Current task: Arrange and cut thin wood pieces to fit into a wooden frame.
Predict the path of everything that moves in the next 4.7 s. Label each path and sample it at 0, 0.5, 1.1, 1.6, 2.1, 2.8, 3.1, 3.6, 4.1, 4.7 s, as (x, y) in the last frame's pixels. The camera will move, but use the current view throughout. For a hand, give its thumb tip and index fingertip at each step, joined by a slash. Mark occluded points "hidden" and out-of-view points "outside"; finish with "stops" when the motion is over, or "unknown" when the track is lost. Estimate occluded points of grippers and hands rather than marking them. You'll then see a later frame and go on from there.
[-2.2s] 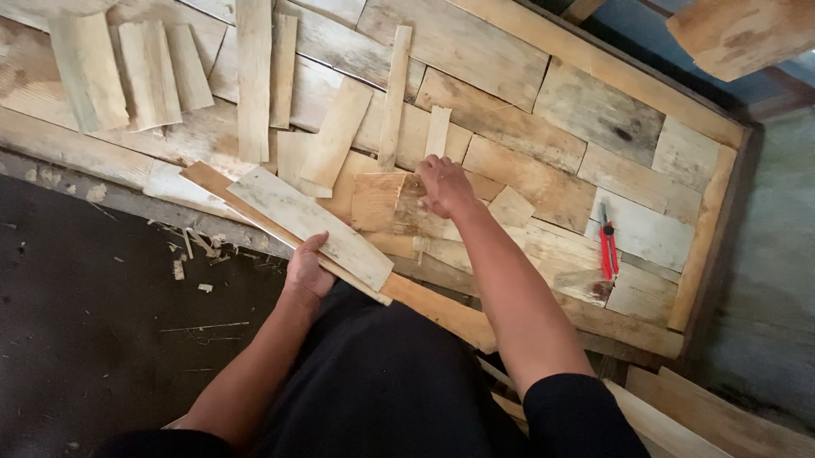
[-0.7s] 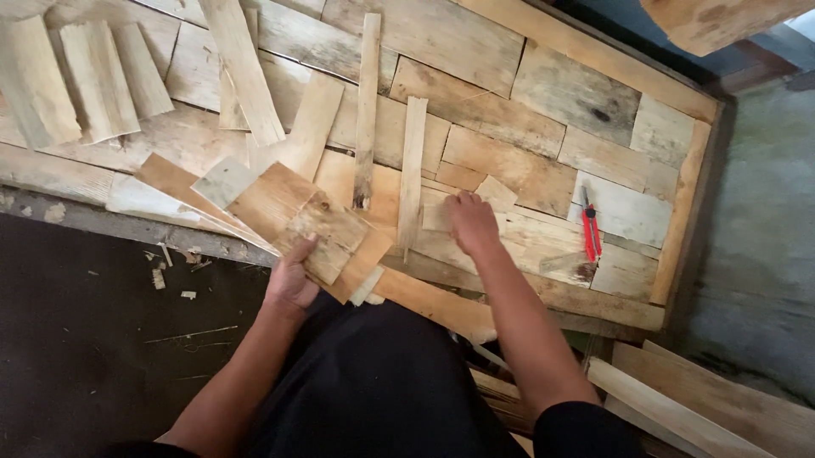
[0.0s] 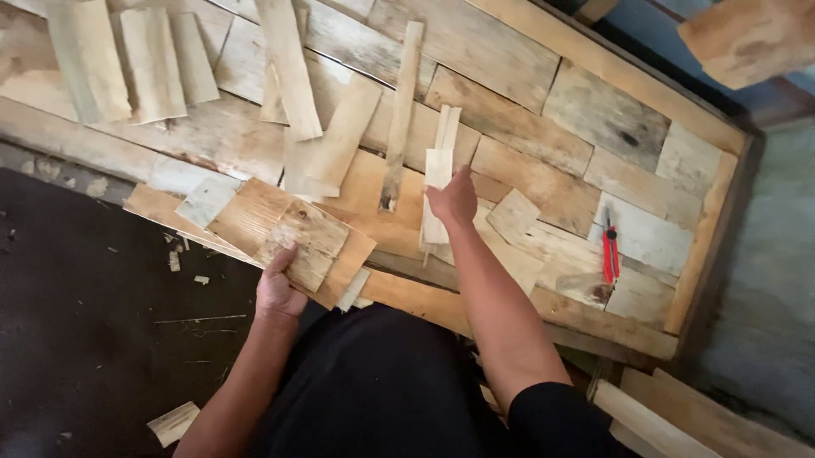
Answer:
stack of thin wood pieces: (274, 238) (236, 243) (261, 230) (273, 238) (266, 241) (287, 244) (307, 247) (336, 237) (299, 247) (229, 302)
wide brown stained veneer piece: (280, 232) (249, 239) (277, 224) hidden hidden hidden hidden hidden hidden hidden
short pale veneer piece: (438, 193) (400, 162) (383, 152) (333, 260) (326, 264) (341, 269) (359, 273) (386, 270) hidden hidden
narrow pale veneer strip: (443, 153) (368, 108) (315, 99) (268, 219) (260, 224) (293, 229) (326, 237) (374, 231) hidden hidden
long narrow veneer strip with dark knot: (402, 116) (402, 116) (355, 69) hidden hidden hidden hidden hidden hidden hidden
orange stained veneer piece: hidden (376, 235) (376, 235) (354, 218) (362, 212) (474, 249) (477, 258) (456, 225) (332, 249) (248, 296)
wide pale veneer sheet: (509, 261) (509, 261) (509, 261) (509, 261) (509, 261) (509, 261) (514, 268) (477, 282) (369, 289) (285, 315)
small square veneer scrap: (513, 215) (513, 215) (513, 215) (513, 215) (513, 215) (513, 215) (513, 215) (513, 215) (513, 215) (495, 211)
left hand: (293, 246)/(293, 228) (264, 252)/(269, 236) (279, 236)/(290, 228) (300, 247)/(291, 233) (288, 253)/(287, 237) (307, 255)/(304, 242) (327, 257)/(324, 245) (357, 248)/(355, 230) (320, 253)/(313, 237) (235, 300)/(241, 289)
right hand: (425, 187)/(457, 171) (391, 154)/(404, 149) (381, 151)/(396, 106) (359, 221)/(349, 203) (386, 247)/(393, 210) (489, 284)/(494, 244) (495, 287)/(503, 241) (444, 277)/(465, 208) (493, 211)/(494, 188) (504, 192)/(509, 186)

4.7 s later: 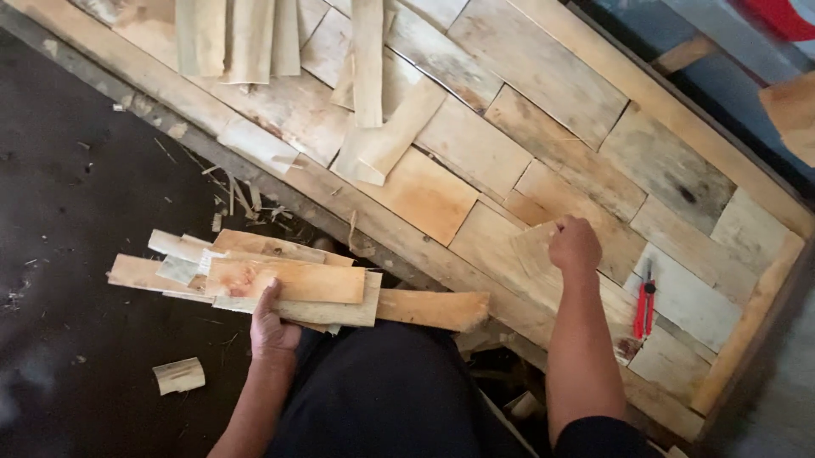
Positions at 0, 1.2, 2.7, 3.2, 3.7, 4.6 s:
stack of thin wood pieces: (267, 282) (64, 261) (68, 233) (84, 200) (110, 147) (139, 95)
orange stained veneer piece: (287, 281) (68, 255) (60, 231) (88, 200) (115, 147) (130, 95)
wide pale veneer sheet: (318, 307) (145, 283) (145, 262) (165, 241) (186, 203) hidden
medium pale veneer strip: (401, 127) (401, 127) (395, 135) (400, 119) (392, 97) (217, 103)
long pale veneer strip: (368, 53) (368, 53) (368, 53) (368, 53) (377, 19) (145, 32)
left hand: (274, 282)/(280, 273) (61, 260)/(71, 258) (47, 236)/(69, 226) (79, 204)/(90, 196) (108, 149)/(127, 141) (139, 108)/(167, 106)
right hand: (552, 227)/(558, 223) (286, 214)/(289, 209) (341, 142)/(395, 112) (371, 123)/(385, 123) (351, 92)/(383, 81) (160, 105)/(188, 44)

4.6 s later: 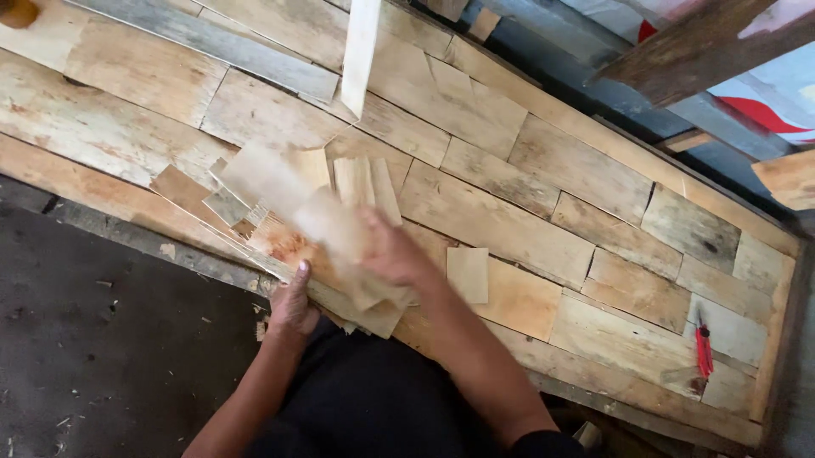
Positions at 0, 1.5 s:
medium pale veneer strip: (337, 235) (307, 259)
long pale veneer strip: (274, 184) (231, 207)
wide curled veneer piece: (309, 172) (380, 205)
left hand: (305, 263)/(307, 250) (296, 261)/(287, 248)
right hand: (351, 267)/(357, 207) (383, 214)/(420, 187)

